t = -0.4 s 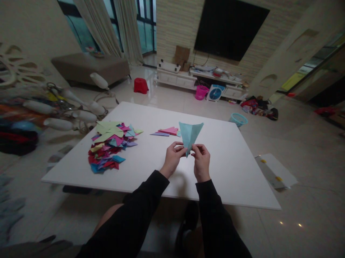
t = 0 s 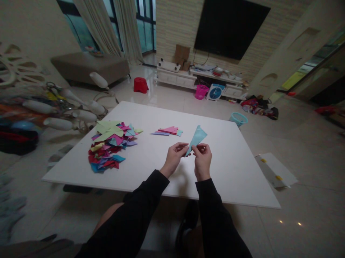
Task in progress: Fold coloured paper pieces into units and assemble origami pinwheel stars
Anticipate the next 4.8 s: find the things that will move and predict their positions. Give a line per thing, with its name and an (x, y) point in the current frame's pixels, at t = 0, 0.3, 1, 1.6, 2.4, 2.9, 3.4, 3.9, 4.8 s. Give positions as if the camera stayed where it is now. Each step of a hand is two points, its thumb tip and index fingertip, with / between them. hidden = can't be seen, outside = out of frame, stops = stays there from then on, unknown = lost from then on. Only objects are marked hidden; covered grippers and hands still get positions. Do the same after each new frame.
light blue folded paper: (197, 138) (200, 138) (196, 134) (195, 134) (206, 140) (202, 143) (185, 143) (173, 156) (172, 138)
left hand: (190, 148)/(188, 146) (193, 153)/(192, 149) (192, 151)/(188, 147) (193, 153)/(187, 149) (191, 152)/(186, 151) (188, 148)/(186, 147) (175, 147)/(175, 145) (163, 153)/(164, 151) (159, 145)/(159, 143)
right hand: (193, 145)/(198, 146) (193, 145)/(200, 147) (192, 144)/(194, 146) (192, 144)/(194, 146) (200, 144)/(201, 146) (196, 144)/(199, 145) (185, 153)/(185, 148) (175, 159)/(172, 158) unknown

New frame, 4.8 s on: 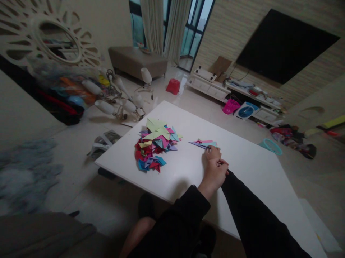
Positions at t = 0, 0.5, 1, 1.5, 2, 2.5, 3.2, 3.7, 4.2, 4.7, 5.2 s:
light blue folded paper: (214, 154) (211, 145) stops
light blue folded paper: (174, 137) (174, 137) (177, 135) (230, 160) (243, 179) (250, 162) (251, 167) (249, 166) (248, 164) (251, 166) (256, 167)
left hand: (226, 167)/(229, 166) (227, 166)/(230, 165) (223, 161)/(226, 160) (225, 166)/(225, 160) (239, 192)/(238, 186) (263, 186)/(245, 176) (260, 184)/(248, 175) (258, 182)/(245, 174) (255, 179)/(242, 172) (256, 180)/(243, 176) (259, 190)/(251, 182)

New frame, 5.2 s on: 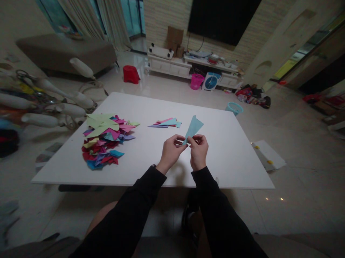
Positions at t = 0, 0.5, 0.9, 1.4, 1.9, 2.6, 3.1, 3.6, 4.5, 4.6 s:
light blue folded paper: (193, 128) (187, 124) (188, 124) (186, 126) (186, 124) (181, 124) (195, 129) (196, 134) (194, 133) (192, 134)
left hand: (191, 145)/(186, 141) (188, 140)/(183, 137) (186, 138)/(183, 136) (185, 136)/(182, 135) (187, 139)/(185, 137) (186, 139)/(183, 137) (189, 142)/(184, 141) (184, 144)/(183, 139) (187, 145)/(184, 144) (185, 145)/(183, 145)

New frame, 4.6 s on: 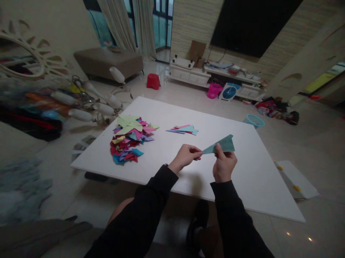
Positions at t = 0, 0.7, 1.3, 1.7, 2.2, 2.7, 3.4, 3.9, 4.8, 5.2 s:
light blue folded paper: (223, 145) (212, 145) (199, 144) (186, 145) (184, 139) (183, 126) (184, 129) stops
pink folded paper: (148, 129) (148, 129) (148, 129) (148, 129) (148, 129) (148, 129) (148, 129) (157, 125) (201, 152) (204, 137)
left hand: (205, 154)/(203, 154) (191, 146)/(195, 145) (183, 142)/(185, 143) (179, 144)/(181, 142) (177, 143)/(178, 140) (179, 144)/(181, 142) (181, 141)/(184, 140) (176, 137)/(179, 136) (193, 163)/(193, 158) (203, 152)/(198, 148)
right hand: (218, 144)/(219, 147) (216, 143)/(218, 148) (207, 142)/(209, 146) (185, 152)/(186, 148) (189, 142)/(187, 141) (184, 128)/(184, 129) (153, 135)/(151, 132) (164, 127)/(163, 128) (211, 147)/(213, 145) (202, 143)/(205, 144)

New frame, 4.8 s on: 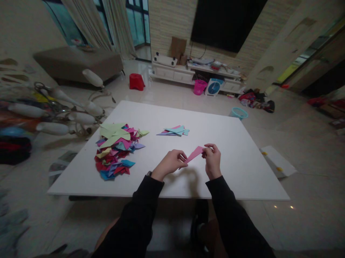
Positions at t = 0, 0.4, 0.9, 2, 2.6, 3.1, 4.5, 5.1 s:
pink folded paper: (195, 154) (197, 139) (197, 136) (196, 138) (199, 140) (201, 139) (194, 135) (196, 135)
left hand: (188, 167)/(187, 162) (197, 156)/(191, 151) (196, 150)/(191, 145) (196, 153)/(196, 148) (192, 148)/(187, 144) (196, 150)/(188, 144) (193, 149)/(185, 146) (194, 149)/(187, 147)
right hand: (204, 149)/(206, 146) (195, 147)/(198, 146) (197, 145)/(198, 146) (199, 145)/(197, 142) (197, 148)/(197, 146) (199, 148)/(199, 149) (196, 146)/(199, 143) (197, 146)/(199, 148)

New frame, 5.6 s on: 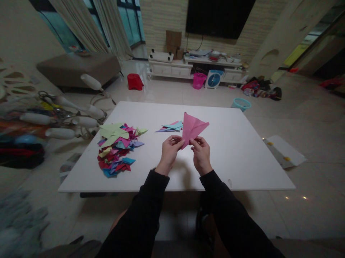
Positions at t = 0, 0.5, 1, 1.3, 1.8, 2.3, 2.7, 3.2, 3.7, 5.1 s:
pink folded paper: (192, 128) (192, 128) (194, 131) (197, 133) (198, 128) (192, 129) (191, 128) (188, 132) (175, 136) (152, 128)
left hand: (186, 141)/(181, 138) (187, 139)/(186, 138) (190, 142)/(187, 141) (192, 145)/(188, 144) (191, 142)/(188, 142) (189, 140)/(187, 140) (190, 141)/(187, 141) (185, 143)/(183, 142) (178, 141)/(177, 142) (165, 140)/(166, 136)
right hand: (190, 139)/(194, 139) (189, 138)/(190, 141) (192, 138)/(196, 138) (194, 138)/(196, 141) (192, 137)/(194, 139) (193, 137)/(195, 139) (193, 138)/(193, 140) (191, 141)/(192, 137) (186, 140)/(185, 137) (140, 143)/(139, 142)

